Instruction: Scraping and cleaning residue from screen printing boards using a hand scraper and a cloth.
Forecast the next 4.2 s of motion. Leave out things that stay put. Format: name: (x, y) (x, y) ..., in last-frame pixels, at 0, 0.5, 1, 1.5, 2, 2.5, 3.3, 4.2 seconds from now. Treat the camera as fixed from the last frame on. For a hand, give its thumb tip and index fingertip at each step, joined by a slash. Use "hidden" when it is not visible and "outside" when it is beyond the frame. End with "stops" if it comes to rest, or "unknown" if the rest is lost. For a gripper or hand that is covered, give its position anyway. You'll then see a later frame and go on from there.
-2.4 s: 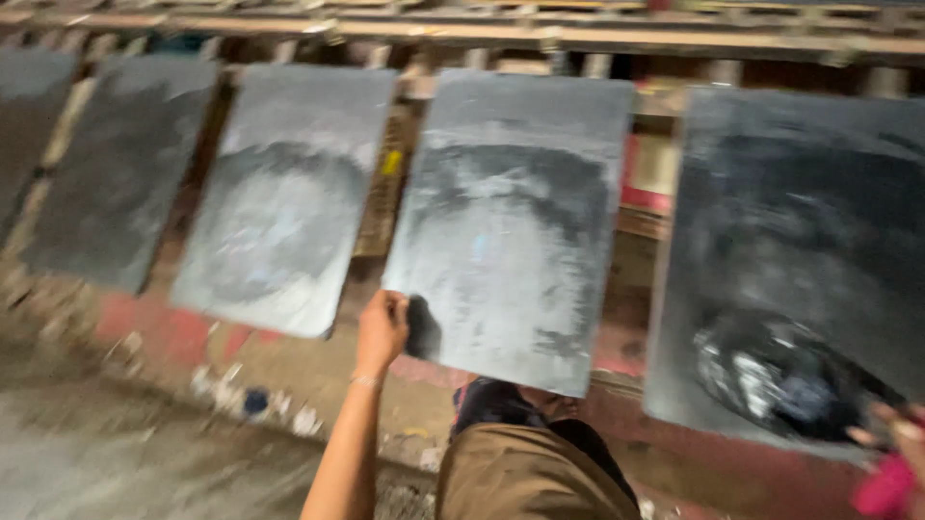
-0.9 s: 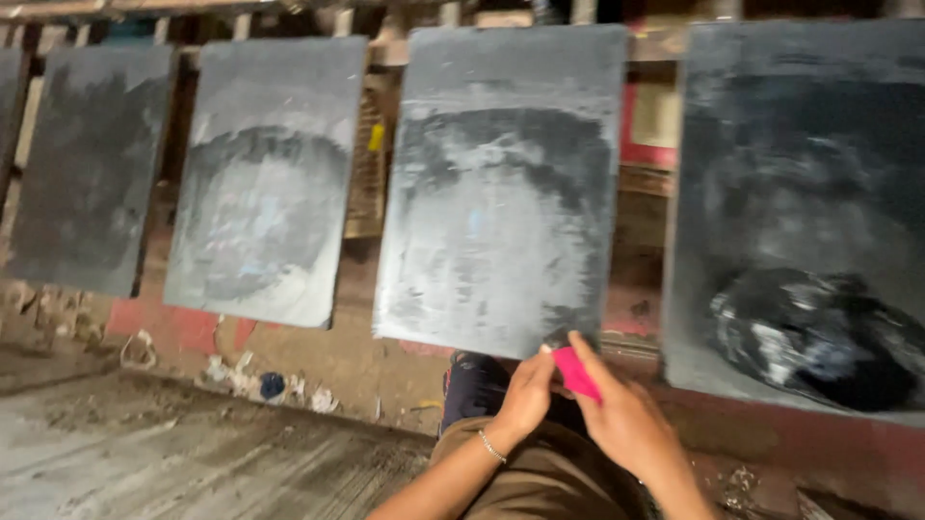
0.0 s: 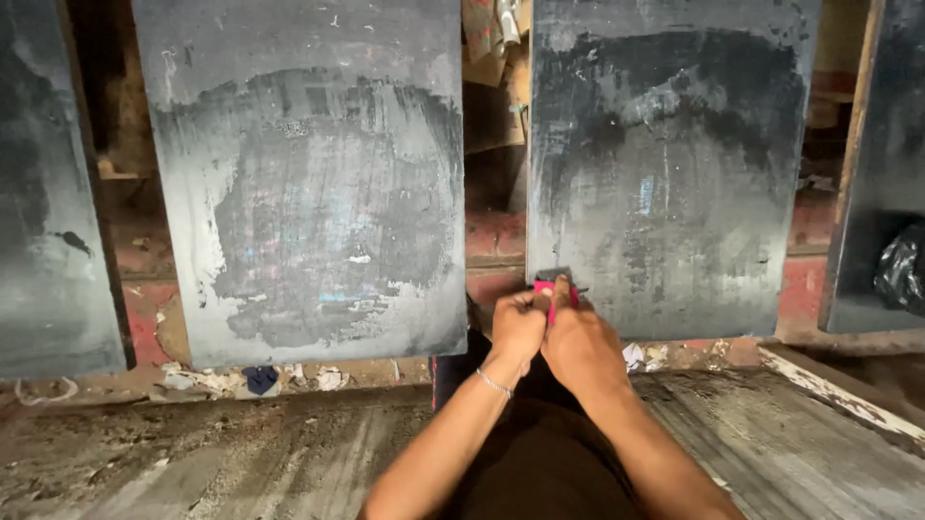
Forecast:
pink hand scraper: (554, 293) (570, 232) (729, 319) outside outside outside (784, 358) (348, 339)
black plastic bag: (903, 269) (903, 269) (903, 269) (901, 254) (915, 251) (833, 287) (654, 249) (654, 249)
left hand: (549, 297)/(559, 302) (564, 216)/(565, 222) (697, 268)/(693, 271) outside outside outside/(867, 320) (530, 404)/(536, 361) (215, 383)/(227, 373)
right hand: (544, 322)/(561, 286) (579, 257)/(580, 199) (725, 338)/(757, 291) outside outside outside (758, 295)/(732, 349) (354, 363)/(342, 340)

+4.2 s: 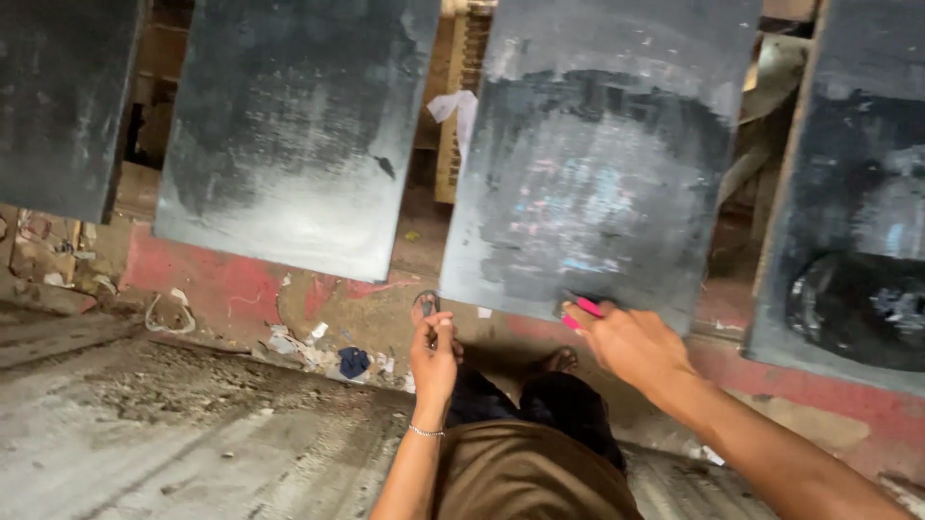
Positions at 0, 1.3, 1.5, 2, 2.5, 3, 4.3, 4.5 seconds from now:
pink hand scraper: (581, 311) (526, 289) (504, 267) (540, 322) (483, 283) (480, 236) (509, 271) (522, 210)
left hand: (445, 323)/(452, 318) (507, 301)/(514, 309) (487, 275)/(492, 286) (534, 322)/(538, 332) (474, 281)/(473, 296) (481, 246)/(483, 253) (500, 267)/(502, 277) (510, 211)/(510, 222)
right hand: (587, 333)/(570, 311) (515, 318)/(512, 296) (492, 290)/(488, 266) (539, 348)/(545, 328) (470, 299)/(485, 278) (460, 242)/(485, 237) (485, 284)/(506, 262) (500, 216)/(517, 212)

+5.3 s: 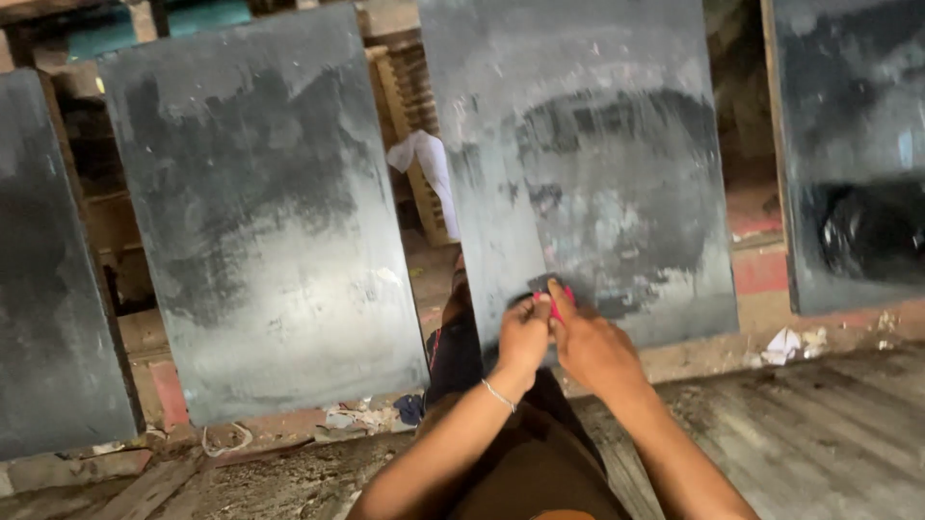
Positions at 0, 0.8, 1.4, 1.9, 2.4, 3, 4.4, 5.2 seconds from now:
pink hand scraper: (552, 299) (567, 249) (539, 157) (617, 355) (608, 306) (571, 132) (644, 330) (602, 125)
left hand: (547, 295)/(558, 309) (550, 254)/(553, 259) (524, 129)/(535, 134) (603, 329)/(597, 348) (591, 301)/(597, 308) (555, 155)/(565, 166) (626, 324)/(638, 343) (583, 149)/(591, 157)
right hand: (556, 324)/(552, 285) (552, 272)/(562, 261) (550, 175)/(545, 153) (614, 380)/(616, 336) (601, 337)/(597, 312) (566, 162)/(566, 144) (634, 357)/(632, 332) (594, 150)/(594, 135)

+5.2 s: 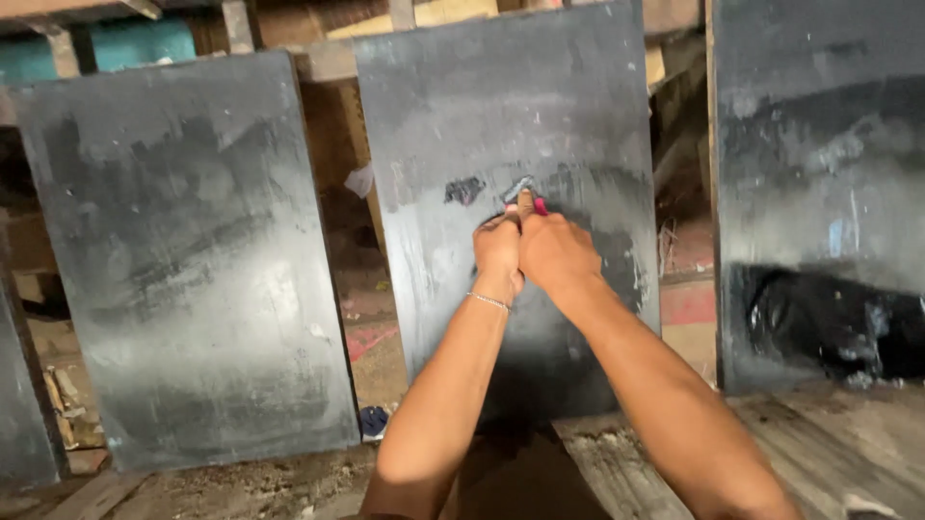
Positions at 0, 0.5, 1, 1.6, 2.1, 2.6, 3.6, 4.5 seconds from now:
pink hand scraper: (533, 204) (592, 332) (605, 426) (554, 211) (580, 290) (628, 440) (571, 237) (649, 363)
left hand: (523, 215)/(532, 221) (496, 212)/(529, 216) (592, 414)/(601, 428) (548, 214)/(560, 226) (528, 208)/(549, 215) (575, 414)/(601, 405) (564, 205)/(572, 210) (628, 348)/(634, 362)
right hand: (522, 231)/(528, 209) (594, 342)/(587, 299) (604, 455)/(607, 404) (543, 237)/(559, 232) (585, 311)/(580, 267) (623, 468)/(622, 421) (582, 260)/(571, 220) (645, 389)/(641, 364)

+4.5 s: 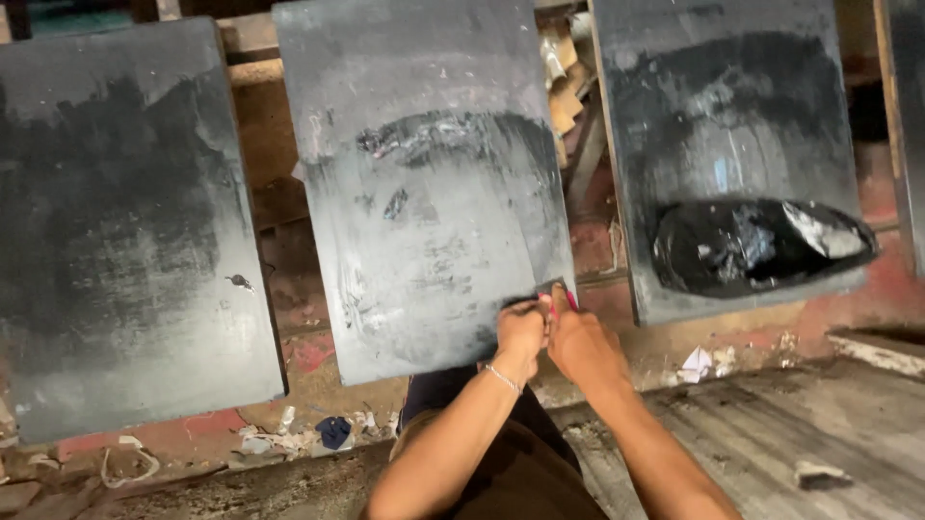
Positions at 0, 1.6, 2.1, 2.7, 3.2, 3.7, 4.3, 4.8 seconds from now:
pink hand scraper: (561, 298) (536, 324) (577, 368) (591, 358) (579, 341) (540, 120) (559, 266) (578, 339)
left hand: (550, 297)/(556, 310) (498, 251)/(501, 248) (403, 178)/(402, 159) (566, 368)/(568, 359) (563, 338)/(572, 358) (531, 151)/(539, 163) (448, 141)/(446, 160) (431, 215)/(430, 174)
right hand: (555, 319)/(556, 303) (544, 341)/(528, 287) (579, 392)/(583, 348) (568, 381)/(572, 364) (574, 366)/(581, 324) (540, 146)/(533, 138) (557, 281)/(570, 232) (579, 363)/(589, 320)

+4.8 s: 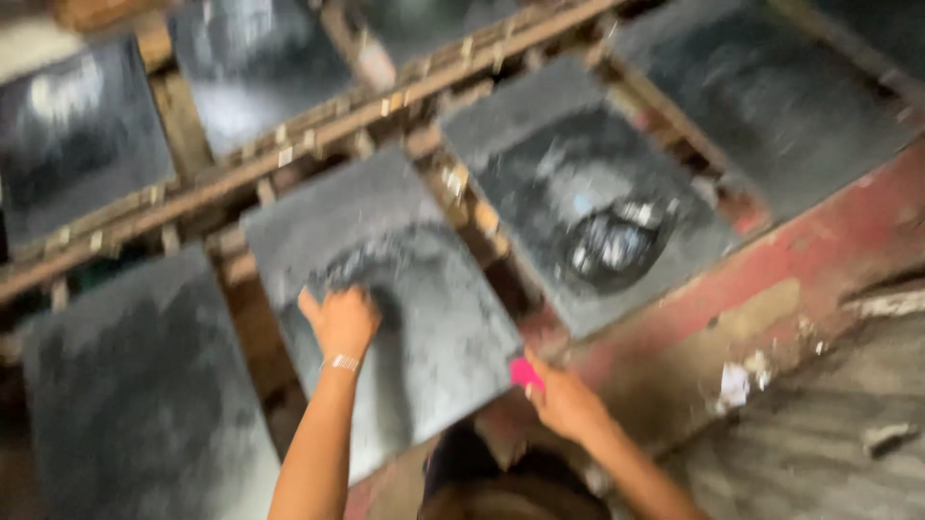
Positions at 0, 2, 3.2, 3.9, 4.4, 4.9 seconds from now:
pink hand scraper: (525, 373) (514, 346) (565, 360) (592, 403) (571, 396) (553, 382)
left hand: (373, 319)/(363, 289) (359, 261)/(352, 272) (514, 339)/(517, 327) (515, 326)/(507, 325) (523, 337)/(515, 338) (412, 266)/(400, 266)
right hand: (533, 393)/(529, 354) (515, 356)/(516, 318) (557, 351)/(553, 320) (585, 394)/(581, 364) (566, 386)/(564, 358) (548, 391)/(548, 358)

